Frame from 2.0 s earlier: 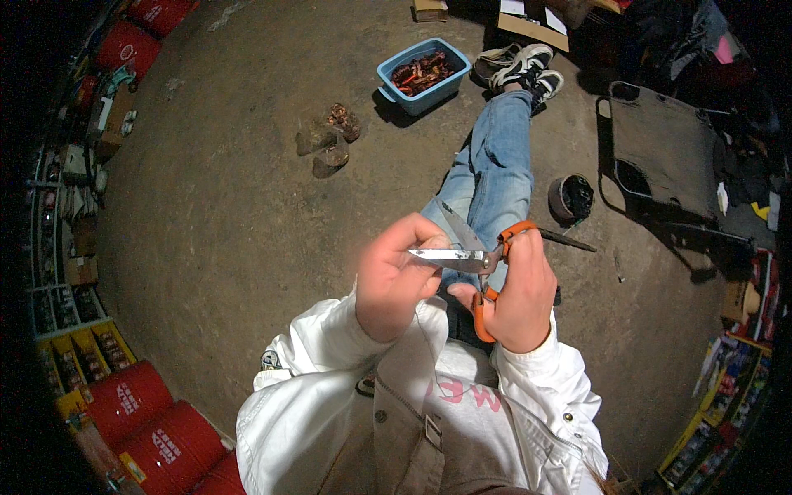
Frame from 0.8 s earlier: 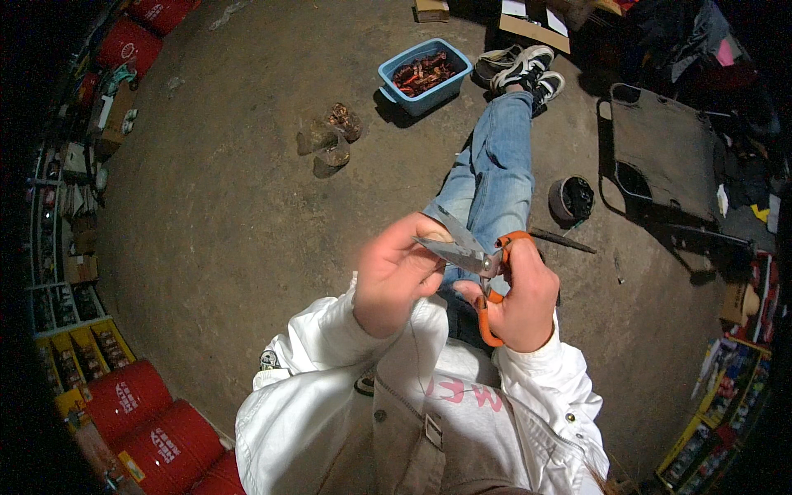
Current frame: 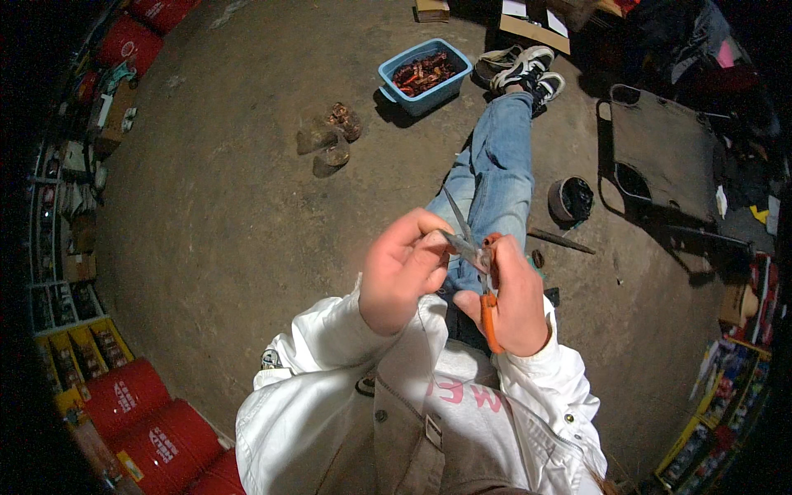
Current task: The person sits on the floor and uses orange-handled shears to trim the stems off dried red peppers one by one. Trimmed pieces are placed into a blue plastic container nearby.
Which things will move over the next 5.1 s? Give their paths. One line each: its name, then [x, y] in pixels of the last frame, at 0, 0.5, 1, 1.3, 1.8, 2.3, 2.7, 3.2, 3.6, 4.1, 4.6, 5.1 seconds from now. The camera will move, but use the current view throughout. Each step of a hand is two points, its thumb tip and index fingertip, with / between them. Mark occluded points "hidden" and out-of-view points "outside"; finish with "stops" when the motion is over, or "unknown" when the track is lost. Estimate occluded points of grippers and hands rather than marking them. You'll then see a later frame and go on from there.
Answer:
left hand: [436, 240]/[449, 243] [439, 250]/[453, 245] [440, 247]/[453, 246] [439, 254]/[453, 247] [438, 247]/[454, 243] [444, 249]/[452, 249] [433, 269]/[452, 252] [432, 259]/[448, 249] [437, 257]/[448, 246] [434, 249]/[446, 247] [443, 238]/[455, 245] [445, 236]/[456, 243]
right hand: [453, 299]/[486, 262] [451, 284]/[502, 253] [461, 294]/[495, 263] [451, 294]/[500, 260] [445, 298]/[488, 264] [448, 293]/[500, 244] [447, 300]/[499, 258] [446, 301]/[497, 259] [441, 310]/[492, 250] [434, 312]/[495, 253] [456, 295]/[479, 268] [461, 298]/[488, 256]

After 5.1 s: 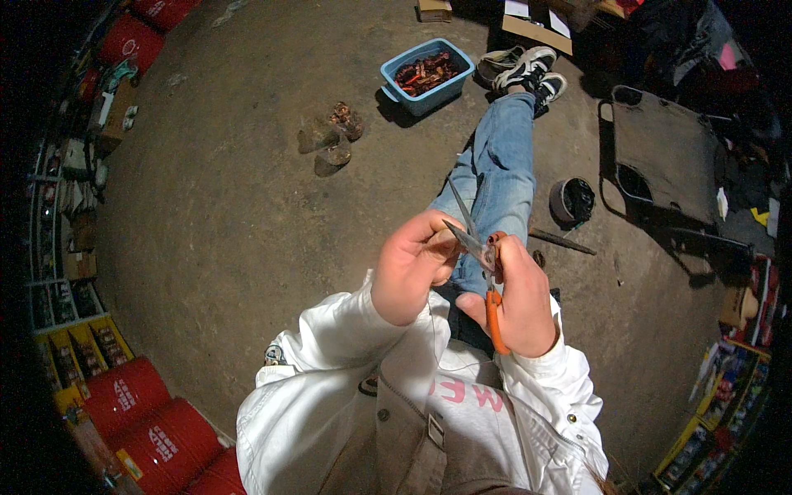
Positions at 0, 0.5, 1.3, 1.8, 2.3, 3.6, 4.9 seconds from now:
orange-handled shears: [488, 257] [490, 262] [520, 237] [553, 232] [574, 226] [604, 254] [608, 291]
thin wire strand: [452, 231] [451, 233] [455, 234] [473, 248] [481, 258] [490, 270] [496, 277]
left hand: [448, 236]/[460, 244] [446, 246]/[456, 244] [446, 235]/[458, 245] [460, 250]/[465, 245] [462, 261]/[474, 263] [466, 279]/[467, 265] [469, 288]/[482, 273]
right hand: [463, 299]/[491, 256] [453, 297]/[497, 257] [513, 257]/[494, 291] [482, 262]/[496, 264] [497, 276]/[522, 261] [514, 273]/[540, 265] [506, 287]/[551, 270]

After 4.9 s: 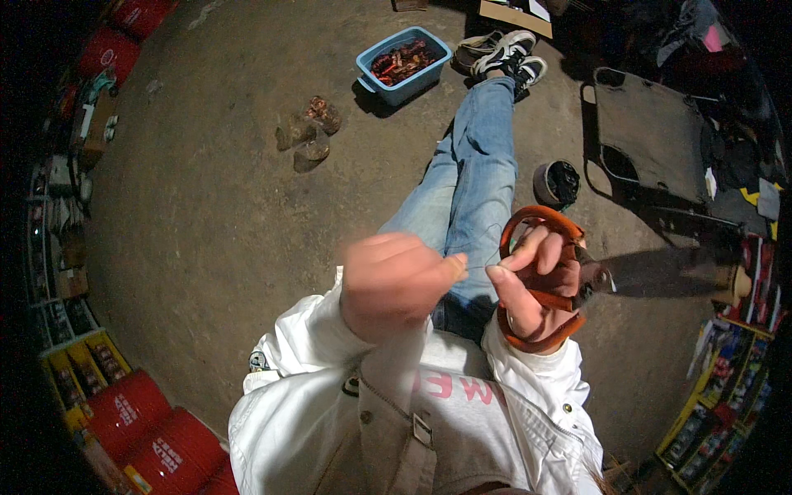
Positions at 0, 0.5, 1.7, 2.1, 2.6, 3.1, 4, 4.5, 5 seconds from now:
orange-handled shears: [594, 277] [603, 274] [574, 233] [530, 252] [480, 262] [478, 262] [473, 260] [474, 260] [511, 254]
thin wire strand: [475, 267] [475, 266] [456, 248] [438, 240] [440, 243] [436, 244] [426, 238] [427, 238] [437, 240]
left hand: [448, 279]/[460, 264] [450, 267]/[455, 258] [439, 239]/[453, 235] [429, 238]/[441, 233] [419, 245]/[424, 234] [414, 253]/[426, 235] [411, 246]/[418, 230] [409, 242]/[417, 230] [424, 238]/[430, 233]
right hand: [487, 277]/[534, 257] [489, 282]/[536, 266] [477, 273]/[514, 252] [471, 274]/[512, 248] [434, 293]/[502, 253] [430, 296]/[498, 254] [430, 292]/[496, 254] [434, 291]/[490, 248] [461, 271]/[485, 257]

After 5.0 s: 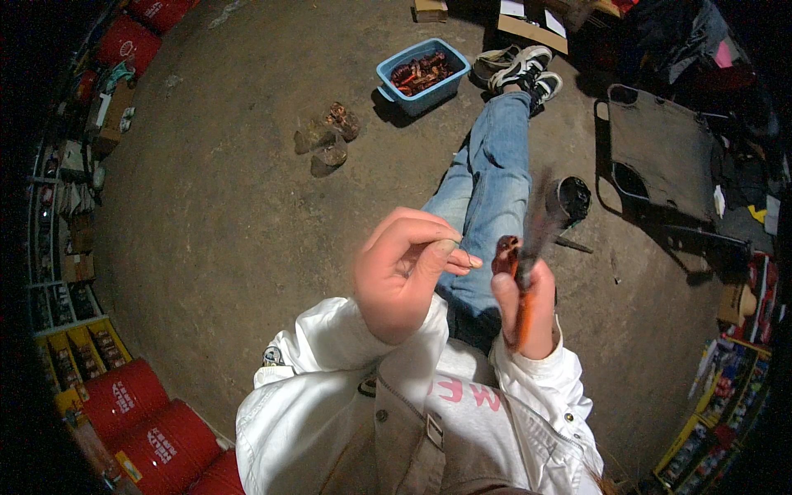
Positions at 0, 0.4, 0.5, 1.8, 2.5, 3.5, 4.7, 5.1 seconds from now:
orange-handled shears: [526, 262] [553, 245] [567, 236] [564, 233] [477, 266] [471, 260] [476, 268] [472, 267]
thin wire strand: [457, 245] [476, 254] [480, 255] [484, 257] [436, 233] [425, 233] [434, 228] [434, 232]
left hand: [444, 243]/[451, 238] [460, 250]/[472, 246] [463, 247]/[475, 244] [471, 256]/[471, 259] [421, 236]/[435, 236] [415, 232]/[432, 243] [420, 226]/[437, 246] [424, 234]/[437, 252]
right hand: [477, 278]/[501, 265] [483, 271]/[512, 267] [493, 265]/[519, 264] [490, 267]/[515, 260] [460, 286]/[495, 265] [446, 283]/[488, 262] [443, 294]/[472, 285] [443, 304]/[483, 264]

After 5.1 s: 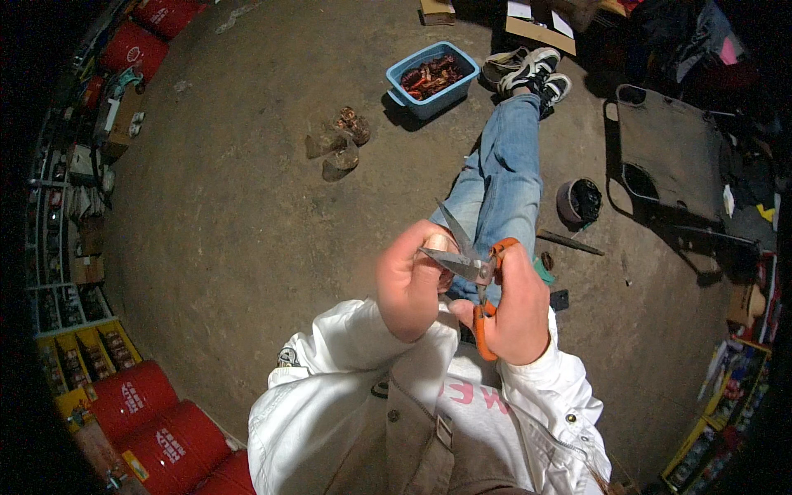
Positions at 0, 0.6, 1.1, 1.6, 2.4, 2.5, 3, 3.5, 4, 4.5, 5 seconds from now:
orange-handled shears: [483, 272] [486, 273] [489, 278] [490, 273] [499, 273] [491, 279] [490, 273] [488, 268] [488, 271] [500, 274] [571, 242]
thin wire strand: [445, 239] [444, 244] [450, 245] [448, 244] [451, 245] [448, 243] [445, 242] [446, 236] [446, 239] [449, 239] [470, 256]
left hand: [436, 240]/[449, 258] [436, 245]/[451, 262] [442, 249]/[451, 268] [440, 251]/[448, 267] [439, 244]/[453, 261] [439, 245]/[458, 260] [438, 250]/[451, 260] [438, 243]/[447, 253] [438, 250]/[447, 243] [437, 246]/[457, 253] [461, 253]/[481, 254]
right hand: [454, 308]/[493, 269] [447, 301]/[501, 274] [459, 317]/[499, 277] [455, 310]/[508, 264] [471, 313]/[500, 282] [461, 318]/[497, 281] [456, 305]/[509, 266] [455, 305]/[504, 258] [454, 306]/[506, 263] [465, 298]/[493, 279] [485, 279]/[513, 273]

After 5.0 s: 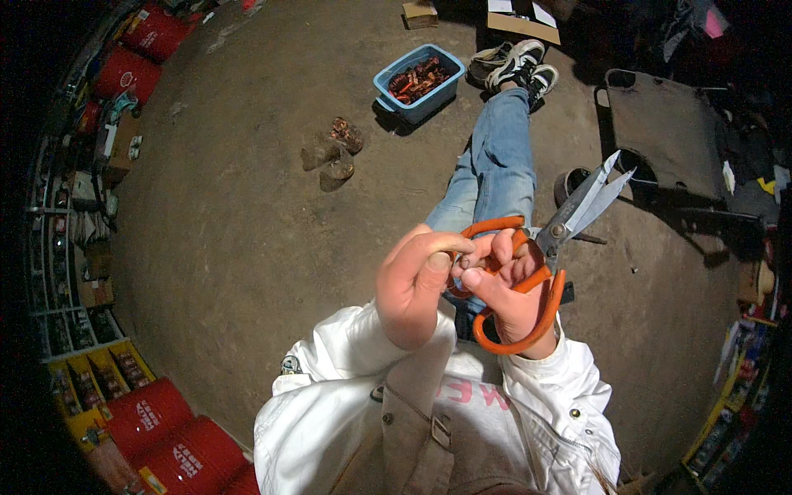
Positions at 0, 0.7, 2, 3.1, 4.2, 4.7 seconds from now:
orange-handled shears: [556, 231] [554, 241] [486, 279] [469, 276] [471, 269] [471, 269]
thin wire strand: [453, 254] [465, 265] [436, 243] [424, 244] stops
left hand: [442, 251]/[464, 251] [447, 245]/[471, 249] [422, 238]/[444, 252] [410, 238]/[421, 248] stops
right hand: [469, 276]/[498, 268] [467, 286]/[491, 283] [456, 329]/[486, 272] [442, 316]/[488, 262] [445, 308]/[498, 264] [445, 308]/[495, 261]

